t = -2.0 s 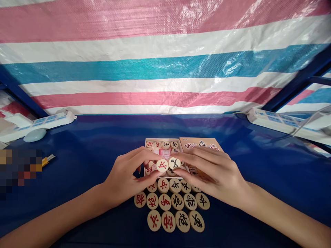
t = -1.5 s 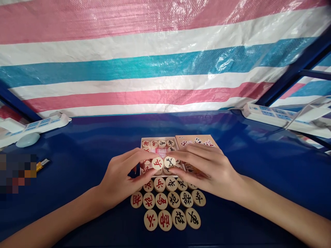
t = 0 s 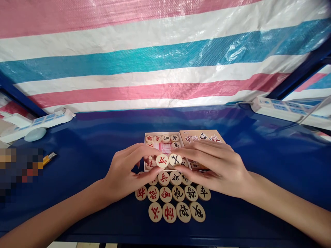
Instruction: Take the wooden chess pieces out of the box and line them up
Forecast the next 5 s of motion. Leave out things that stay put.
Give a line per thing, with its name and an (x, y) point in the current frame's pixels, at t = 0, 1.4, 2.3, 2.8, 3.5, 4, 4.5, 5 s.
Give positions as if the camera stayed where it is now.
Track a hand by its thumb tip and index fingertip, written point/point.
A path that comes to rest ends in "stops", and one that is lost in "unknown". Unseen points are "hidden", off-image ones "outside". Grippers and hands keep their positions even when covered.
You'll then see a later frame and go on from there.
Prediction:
red soldier wooden chess piece: (162, 161) (153, 185) (152, 178) stops
black advisor wooden chess piece: (175, 159) (190, 180) stops
red horse wooden chess piece: (158, 138) (158, 138) (158, 138) (158, 138) (159, 150) stops
black horse wooden chess piece: (166, 138) (166, 138) (166, 138) (167, 138) (168, 149) stops
left hand: (159, 164)/(162, 155) (150, 193)/(152, 183) (159, 196)/(144, 179) (153, 154)/(160, 143) (151, 152)/(157, 144) (152, 154)/(157, 142) (151, 154)/(158, 142) (154, 150)/(158, 144)
right hand: (181, 168)/(176, 153) (193, 187)/(202, 179) (188, 172)/(204, 172) (185, 152)/(171, 144) (184, 147)/(170, 139) (184, 148)/(173, 135) (182, 151)/(172, 134) (176, 152)/(169, 143)

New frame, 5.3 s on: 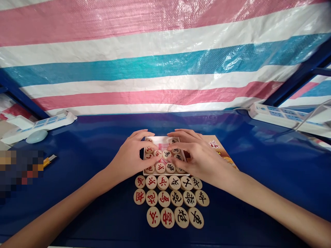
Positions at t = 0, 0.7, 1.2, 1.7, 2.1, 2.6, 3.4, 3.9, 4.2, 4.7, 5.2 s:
red horse wooden chess piece: (158, 154) (159, 156) (159, 158) (160, 160) (159, 156) (159, 159) (159, 160) (158, 159) (159, 160) stops
black horse wooden chess piece: (167, 154) (170, 158) (170, 160) (172, 160) (172, 158) (171, 159) stops
left hand: (158, 157)/(158, 153) (157, 161)/(160, 152) (157, 162)/(160, 154) (157, 167)/(160, 155) (154, 163)/(161, 150) (154, 163)/(159, 153) (155, 164)/(158, 154) (154, 164)/(157, 155) (156, 165)/(158, 156) (156, 167)/(159, 156) (158, 167)/(160, 156)
right hand: (172, 158)/(167, 151) (177, 164)/(173, 156) (177, 167)/(173, 156) (179, 168)/(175, 155) (178, 167)/(175, 154) (179, 168)/(174, 153) (178, 170)/(172, 156) (178, 169)/(171, 153) (179, 168)/(171, 152) (177, 167)/(172, 152) (178, 171)/(175, 156)

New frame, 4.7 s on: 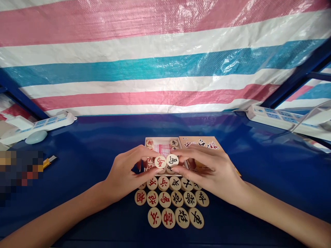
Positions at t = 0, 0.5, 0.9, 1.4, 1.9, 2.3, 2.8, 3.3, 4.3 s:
red horse wooden chess piece: (160, 162) (161, 162) (158, 161) (159, 165) (160, 168) (159, 167) (140, 162) (132, 183) (141, 183)
black horse wooden chess piece: (172, 161) (173, 162) (170, 164) (174, 163) (173, 166) (173, 168) (202, 169) (202, 182) (197, 182)
left hand: (156, 168)/(159, 157) (158, 168)/(160, 157) (156, 166)/(158, 156) (158, 169)/(159, 159) (157, 171)/(160, 161) (158, 171)/(160, 161) (137, 168)/(138, 158) (134, 189)/(134, 174) (130, 174)/(128, 168)
right hand: (177, 168)/(172, 153) (178, 172)/(175, 157) (175, 173)/(173, 162) (176, 170)/(175, 159) (178, 175)/(175, 162) (179, 177)/(173, 163) (205, 181)/(204, 166) (210, 198)/(205, 177) (218, 199)/(212, 188)

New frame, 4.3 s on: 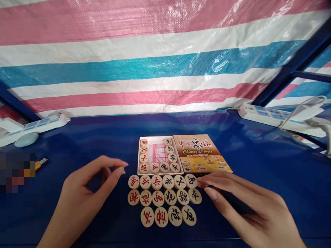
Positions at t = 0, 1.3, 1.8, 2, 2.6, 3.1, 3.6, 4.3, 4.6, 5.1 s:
red advisor wooden chess piece: (144, 149) (144, 149) (148, 149) (149, 150) (152, 151) (155, 150) (156, 150) (156, 149) (157, 150) (155, 147)
left hand: (123, 174)/(121, 168) (142, 153)/(148, 154) (141, 152)/(147, 150) (142, 153)/(146, 153) (149, 162)/(155, 161) (149, 164)/(158, 160) (147, 161)/(156, 159) (152, 154)/(157, 150) (151, 149)/(155, 148) (153, 150)/(154, 146)
right hand: (210, 196)/(204, 186) (176, 156)/(174, 159) (176, 154)/(172, 156) (176, 152)/(176, 158) (174, 160)/(170, 163) (172, 166)/(165, 164) (175, 162)/(161, 159) (174, 153)/(175, 156) (175, 153)/(177, 154) (176, 153)/(174, 146)

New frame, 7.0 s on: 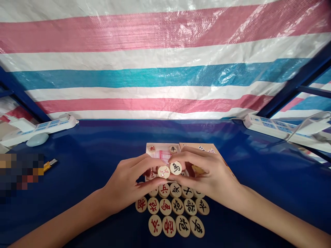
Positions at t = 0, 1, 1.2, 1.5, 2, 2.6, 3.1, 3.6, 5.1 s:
red advisor wooden chess piece: (163, 172) (136, 145) (137, 143) (140, 143) (146, 145) (166, 175) (164, 170) (166, 176) (164, 174)
black horse wooden chess piece: (176, 167) (191, 146) (193, 146) (191, 144) (189, 148) (178, 172) (177, 168) (178, 169) (178, 172)
left hand: (162, 180)/(165, 167) (135, 139)/(143, 147) (137, 136)/(136, 151) (137, 139)/(145, 143) (148, 147)/(150, 142) (164, 184)/(168, 170) (163, 179)/(166, 165) (169, 186)/(167, 171) (163, 180)/(168, 167)
right hand: (174, 176)/(172, 166) (196, 141)/(184, 149) (196, 140)/(187, 150) (194, 141)/(186, 143) (188, 150)/(184, 149) (178, 183)/(174, 167) (178, 179)/(169, 161) (178, 183)/(174, 167) (178, 183)/(177, 168)

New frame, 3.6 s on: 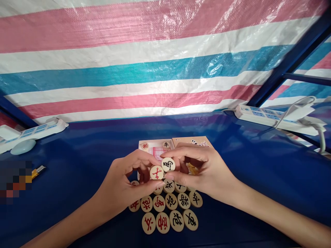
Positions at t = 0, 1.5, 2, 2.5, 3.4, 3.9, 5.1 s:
red advisor wooden chess piece: (157, 173) (155, 170) (154, 168) (155, 168) (157, 176) (154, 167) (155, 165)
black horse wooden chess piece: (168, 165) (168, 167) (167, 177) (168, 184) (169, 179) (168, 161) (167, 163)
left hand: (160, 183)/(158, 167) (154, 177)/(159, 164) (153, 174)/(159, 159) (152, 174)/(160, 158) (151, 181)/(157, 169) (150, 171)/(156, 160) (149, 169)/(156, 159)
right hand: (168, 178)/(164, 162) (169, 178)/(167, 163) (168, 190)/(164, 172) (169, 197)/(160, 176) (173, 197)/(162, 174) (174, 173)/(165, 156) (171, 173)/(165, 157)

